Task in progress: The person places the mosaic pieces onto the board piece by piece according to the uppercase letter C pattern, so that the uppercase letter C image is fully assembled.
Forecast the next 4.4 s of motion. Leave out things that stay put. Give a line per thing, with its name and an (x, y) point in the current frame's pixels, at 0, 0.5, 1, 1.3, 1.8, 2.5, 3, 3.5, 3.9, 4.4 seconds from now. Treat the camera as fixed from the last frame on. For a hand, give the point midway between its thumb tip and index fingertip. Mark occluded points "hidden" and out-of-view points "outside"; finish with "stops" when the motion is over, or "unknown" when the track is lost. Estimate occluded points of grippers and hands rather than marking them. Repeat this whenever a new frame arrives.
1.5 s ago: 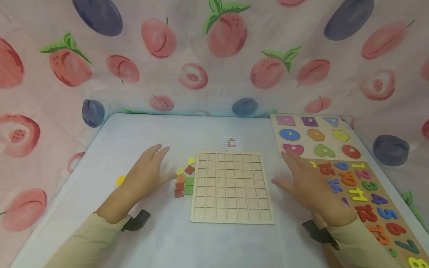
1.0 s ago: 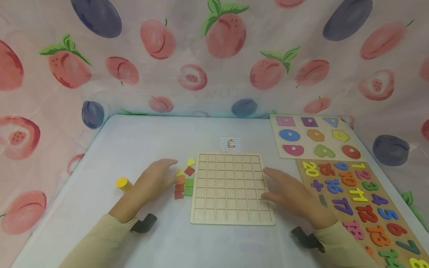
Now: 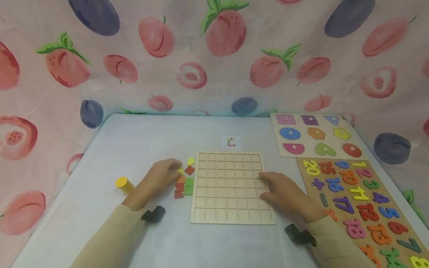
yellow triangular mosaic piece: (180, 171) (181, 170) (181, 169) (181, 169) (180, 168) (193, 163) (209, 161) (217, 161) (221, 162) (222, 163)
left hand: (182, 169) (184, 168) (183, 168) (182, 167) (184, 168) (197, 162) (214, 160) (221, 159) (224, 161) (225, 161)

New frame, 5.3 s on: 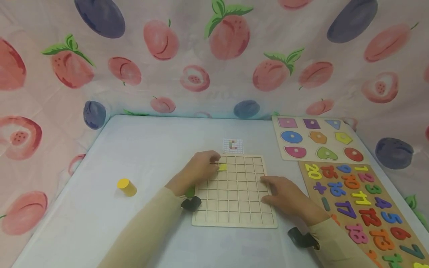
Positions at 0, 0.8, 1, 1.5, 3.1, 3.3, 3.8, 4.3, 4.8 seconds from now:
red square mosaic piece: (191, 172) (191, 172) (191, 172) (191, 172) (191, 170) (192, 168) (205, 165) (216, 166) (226, 166)
left hand: (220, 162) (192, 160) (191, 162) (193, 166) (191, 168) (191, 166) (204, 163) (216, 163) (226, 163)

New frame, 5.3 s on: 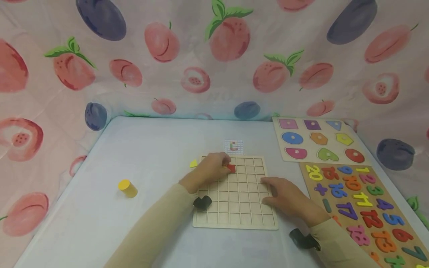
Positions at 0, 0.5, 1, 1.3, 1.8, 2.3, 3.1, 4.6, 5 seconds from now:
left hand: (231, 166) (232, 166) (232, 165) (232, 165) (233, 166) (226, 164) (217, 162) (198, 163) (196, 164)

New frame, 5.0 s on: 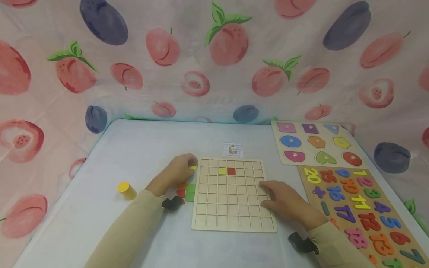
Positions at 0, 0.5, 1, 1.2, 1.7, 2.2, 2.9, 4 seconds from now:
yellow triangular mosaic piece: (193, 167) (191, 167) (192, 167) (192, 167) (191, 167) (205, 165) (228, 169) (239, 171)
left hand: (196, 167) (194, 166) (192, 166) (191, 166) (192, 165) (207, 163) (229, 166) (240, 169)

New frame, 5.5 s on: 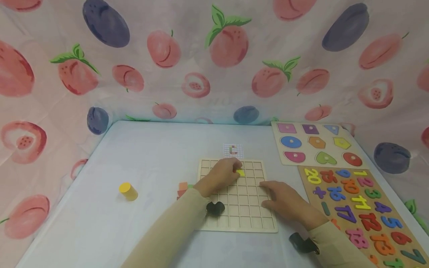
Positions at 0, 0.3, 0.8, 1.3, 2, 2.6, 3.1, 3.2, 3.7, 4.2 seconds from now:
left hand: (241, 170) (236, 168) (221, 168) (205, 171) (192, 179) (192, 181) (193, 182) (193, 183) (193, 183) (194, 179)

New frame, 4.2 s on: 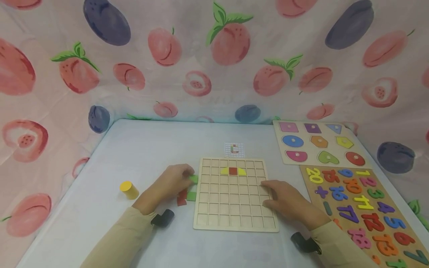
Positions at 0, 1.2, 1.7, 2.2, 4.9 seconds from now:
green square mosaic piece: (194, 179) (222, 179) stops
left hand: (195, 178) (224, 177) (225, 177) (224, 175) (197, 186)

